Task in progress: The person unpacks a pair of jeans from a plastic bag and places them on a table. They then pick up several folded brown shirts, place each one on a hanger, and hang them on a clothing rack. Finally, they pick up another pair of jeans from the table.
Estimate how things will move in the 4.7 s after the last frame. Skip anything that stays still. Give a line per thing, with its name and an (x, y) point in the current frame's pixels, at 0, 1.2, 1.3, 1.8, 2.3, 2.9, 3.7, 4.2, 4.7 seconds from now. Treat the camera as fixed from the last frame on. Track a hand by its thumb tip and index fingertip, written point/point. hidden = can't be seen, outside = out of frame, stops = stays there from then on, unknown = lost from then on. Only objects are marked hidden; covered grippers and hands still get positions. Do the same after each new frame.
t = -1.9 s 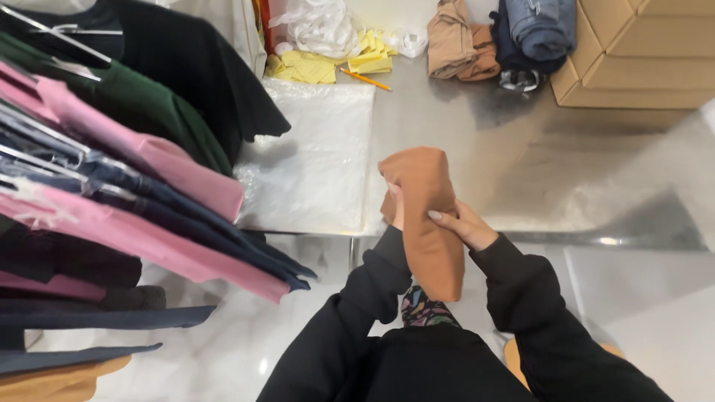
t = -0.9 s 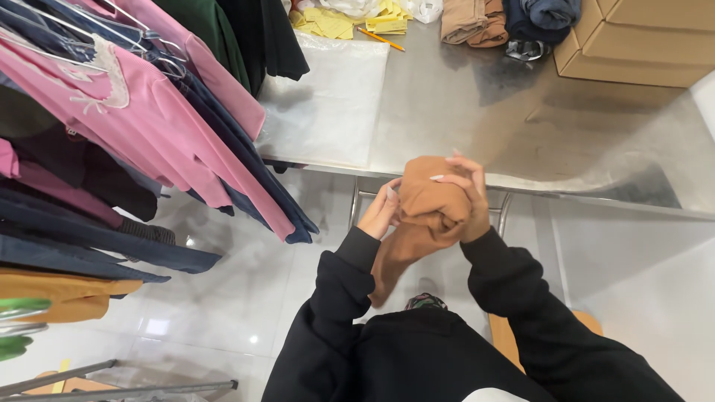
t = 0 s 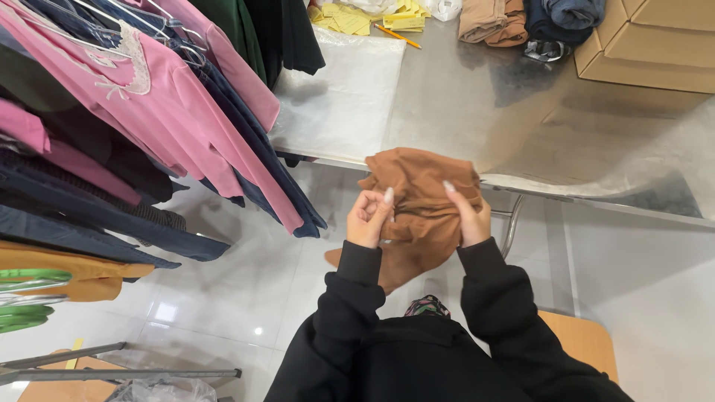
rust-brown long-sleeve shirt: (419, 212) (398, 229) (405, 217) (393, 213) (386, 247) (310, 281) (171, 331) (190, 300) (332, 271)
green plastic hanger: hidden hidden hidden hidden hidden hidden outside outside (265, 152)
left hand: (388, 193)/(383, 198) (380, 198)/(378, 194) (395, 202)/(384, 187) (340, 209)/(339, 198) (305, 231)/(298, 232) (233, 272)/(228, 268) (174, 274)/(178, 281) (189, 270)/(198, 270) (251, 230)/(271, 218)
right hand: (443, 188)/(449, 179) (406, 206)/(406, 189) (418, 186)/(420, 170) (433, 167)/(430, 161) (442, 170)/(444, 172) (348, 178)/(351, 192) (82, 244)/(90, 246) (128, 179)/(137, 188) (430, 161)/(413, 176)

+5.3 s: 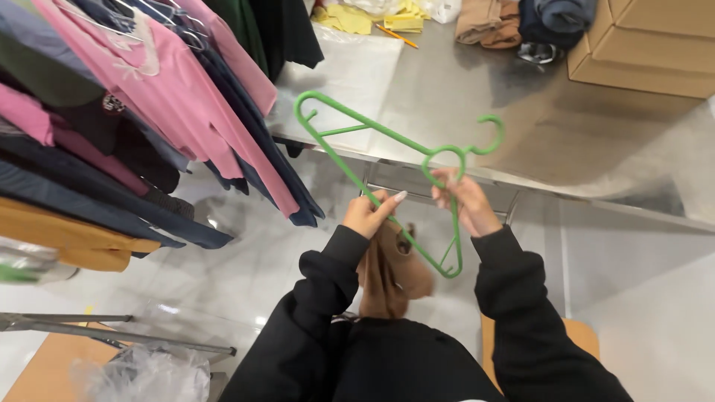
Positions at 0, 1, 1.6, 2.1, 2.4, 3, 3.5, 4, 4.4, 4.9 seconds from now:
rust-brown long-sleeve shirt: (391, 268) (388, 263) (385, 255) (390, 245) (395, 255) (396, 263) (399, 247) (399, 233) (424, 237) (433, 243)
green plastic hanger: (413, 179) (520, 159) (428, 204) (439, 188) (438, 190) (425, 195) (442, 188) (444, 189) (454, 196) (465, 184)
left hand: (399, 196)/(393, 211) (413, 209)/(406, 215) (371, 179)/(371, 188) (367, 202)/(385, 209) (378, 214)/(398, 225) (379, 251)/(385, 232) (376, 223)/(377, 199) (404, 177)/(404, 169) (376, 189)/(370, 191) (375, 204)/(373, 177)
right hand: (447, 183)/(432, 175) (504, 173)/(480, 204) (487, 199)/(461, 194) (495, 173)/(475, 176) (483, 162)/(472, 175) (460, 163)/(453, 175) (485, 157)/(474, 169) (474, 183)/(476, 205) (478, 177)/(487, 189) (464, 156)/(467, 163)

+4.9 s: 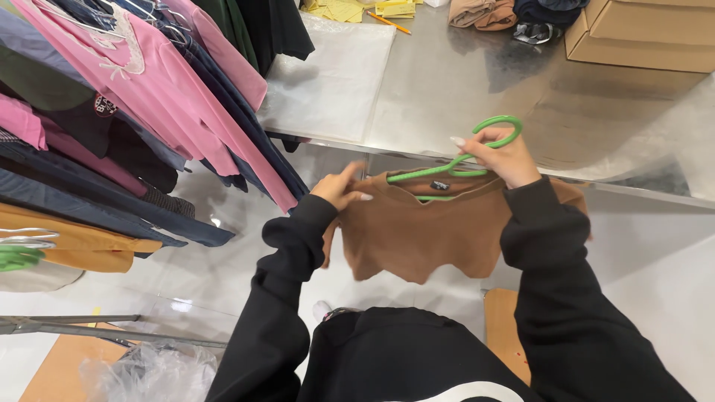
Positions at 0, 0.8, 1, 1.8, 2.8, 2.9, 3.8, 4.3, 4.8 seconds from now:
rust-brown long-sleeve shirt: (430, 232) (387, 227) (361, 226) (252, 196) (95, 102) (221, 100) stops
green plastic hanger: (456, 172) (377, 172) (345, 169) (188, 117) outside outside hidden hidden hidden
left hand: (369, 196)/(366, 169) (311, 188)/(308, 182) (280, 194)/(276, 189) (183, 146)/(151, 133) (136, 127)/(138, 124) (145, 127)/(147, 123) (398, 95)/(398, 94) (412, 51)/(411, 53) (413, 26)/(413, 27)
right hand: (456, 143)/(460, 151) (440, 198)/(438, 180) (443, 183)/(441, 176) (293, 143)/(297, 144) (164, 77)/(169, 55) (180, 79)/(187, 58) (525, 108)/(525, 107) (579, 78)/(576, 79) (492, 41)/(492, 42)

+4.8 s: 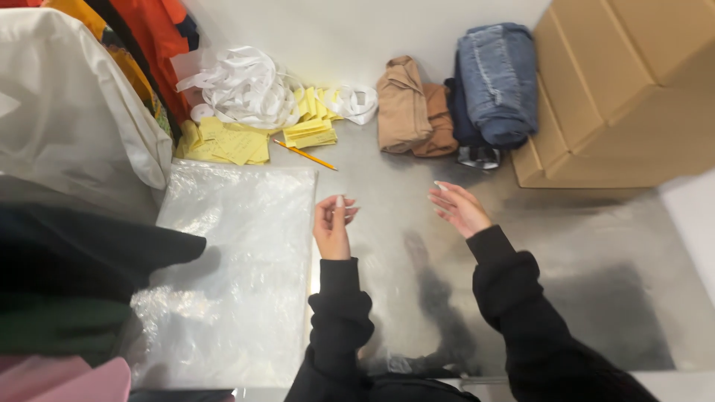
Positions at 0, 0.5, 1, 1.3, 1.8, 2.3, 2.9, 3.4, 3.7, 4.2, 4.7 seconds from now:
tan patterned shirt with pink label: (402, 106) (402, 106) (419, 114) (441, 147) (432, 271) (437, 380) outside outside outside outside outside
left hand: (339, 201)/(339, 199) (345, 188)/(346, 188) (347, 191)/(349, 191) (379, 198)/(377, 197) (473, 299)/(403, 249) (382, 379)/(365, 345) outside outside outside outside outside
right hand: (443, 190)/(441, 184) (405, 136)/(415, 150) (437, 114)/(436, 121) (445, 179)/(448, 169) (496, 309)/(476, 254) (480, 385)/(469, 361) outside/(455, 389) outside outside outside/(446, 394) (466, 386)/(452, 364)

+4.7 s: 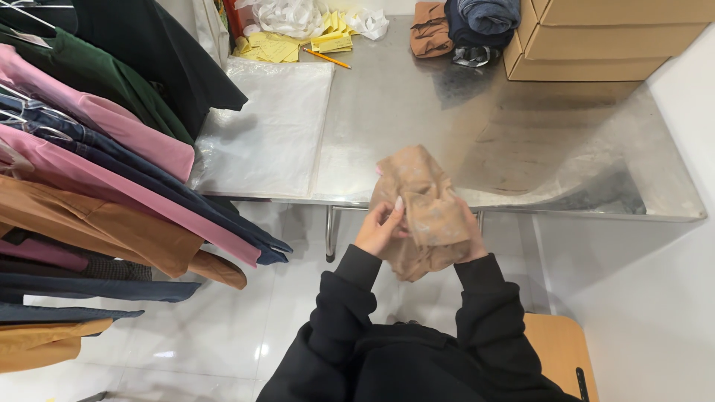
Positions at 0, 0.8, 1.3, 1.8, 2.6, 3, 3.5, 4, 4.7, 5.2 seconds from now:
tan patterned shirt with pink label: (422, 212) (406, 214) (413, 212) (433, 218) (401, 235) (369, 249) (268, 272) (171, 341) (118, 366) (78, 368)
left hand: (403, 206)/(404, 209) (426, 213)/(414, 208) (433, 223)/(406, 214) (436, 218)/(417, 204) (349, 197)/(344, 196) (293, 211)/(291, 212) (196, 269)/(192, 270) (64, 356)/(65, 354) (51, 351)/(51, 347) (46, 340)/(49, 332)
right hand: (437, 200)/(432, 200) (418, 228)/(415, 214) (424, 211)/(421, 211) (460, 194)/(456, 189) (445, 204)/(445, 192) (397, 209)/(397, 192) (321, 206)/(308, 206) (216, 234)/(196, 230) outside outside

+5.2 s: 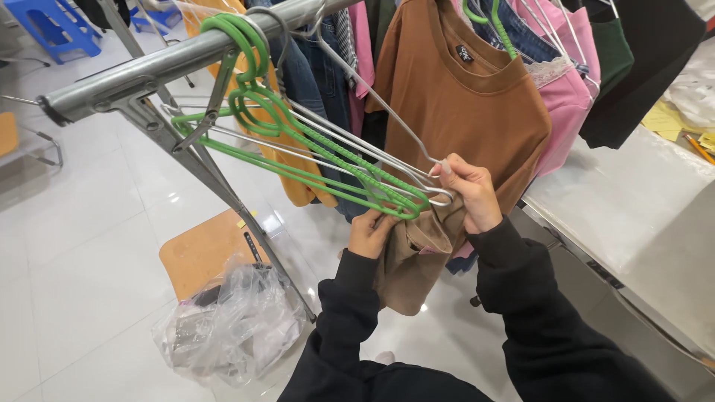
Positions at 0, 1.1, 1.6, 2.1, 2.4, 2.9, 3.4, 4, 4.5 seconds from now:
tan patterned shirt with pink label: (419, 255) (636, 385) outside outside outside outside outside outside outside
silver wire hanger: (357, 100) (631, 227) outside outside outside outside outside outside outside
left hand: (397, 213)/(398, 207) (652, 283)/(654, 297) (693, 371)/(672, 366) (621, 333)/(600, 328) (634, 325)/(613, 321) (691, 318)/(672, 318) (689, 289)/(672, 300) outside outside/(699, 321)
right hand: (441, 164)/(429, 175) (709, 366)/(698, 377) outside outside outside outside outside outside outside

